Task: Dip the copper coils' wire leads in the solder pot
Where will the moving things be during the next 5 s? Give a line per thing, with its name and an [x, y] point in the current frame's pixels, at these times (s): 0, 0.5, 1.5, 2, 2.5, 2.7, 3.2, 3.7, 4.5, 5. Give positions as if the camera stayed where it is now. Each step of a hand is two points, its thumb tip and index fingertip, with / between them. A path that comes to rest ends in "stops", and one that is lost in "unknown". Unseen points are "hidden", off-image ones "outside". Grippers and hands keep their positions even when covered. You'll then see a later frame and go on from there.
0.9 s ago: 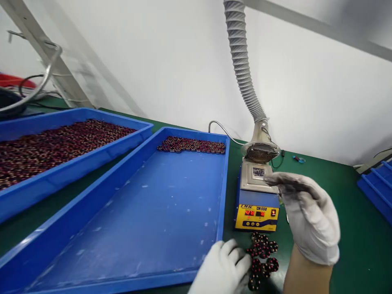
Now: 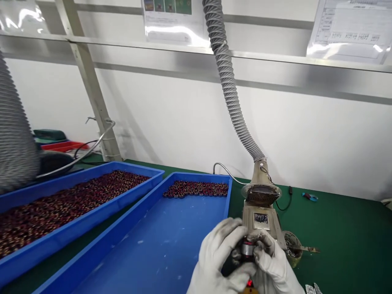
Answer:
copper-wound stator coil: [247, 248] [240, 256] [234, 255] [234, 253] [229, 254] [227, 259] [234, 252] [225, 263] [232, 263] [235, 266]
left hand: [242, 259]/[239, 230] [242, 272]/[242, 245] [227, 258]/[233, 250] [233, 273]/[236, 251] [224, 264]/[229, 258] [212, 250]/[217, 238] [216, 259]/[222, 233] [210, 248]/[215, 249] [218, 266]/[225, 255] [230, 255]/[236, 238]
right hand: [257, 250]/[249, 241] [245, 265]/[244, 249] [255, 252]/[259, 238] [234, 257]/[233, 244] [230, 260]/[226, 248] [231, 259]/[228, 250] [241, 248]/[231, 245] [230, 261]/[224, 252] [236, 262]/[231, 250] [229, 280]/[242, 274]

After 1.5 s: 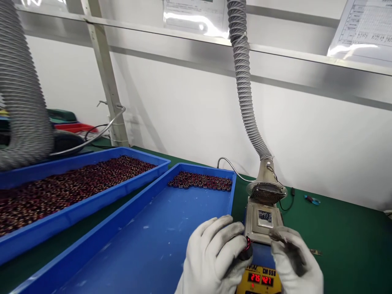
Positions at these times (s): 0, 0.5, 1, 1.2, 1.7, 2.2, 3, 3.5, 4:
copper-wound stator coil: [246, 248] [246, 246] [241, 246] [238, 251] [244, 245] [236, 255] [243, 256] [246, 259] [242, 259]
left hand: [239, 250]/[245, 243] [245, 265]/[248, 244] [235, 255]/[242, 251] [224, 241]/[230, 230] [226, 250]/[232, 226] [222, 239]/[227, 240] [229, 257]/[237, 247] [243, 248]/[247, 232] unknown
right hand: [267, 248]/[269, 235] [245, 250]/[242, 237] [243, 252]/[237, 240] [243, 252]/[238, 242] [251, 242]/[240, 238] [242, 253]/[234, 244] [247, 254]/[240, 243] [238, 272]/[252, 268] [241, 264]/[243, 269]

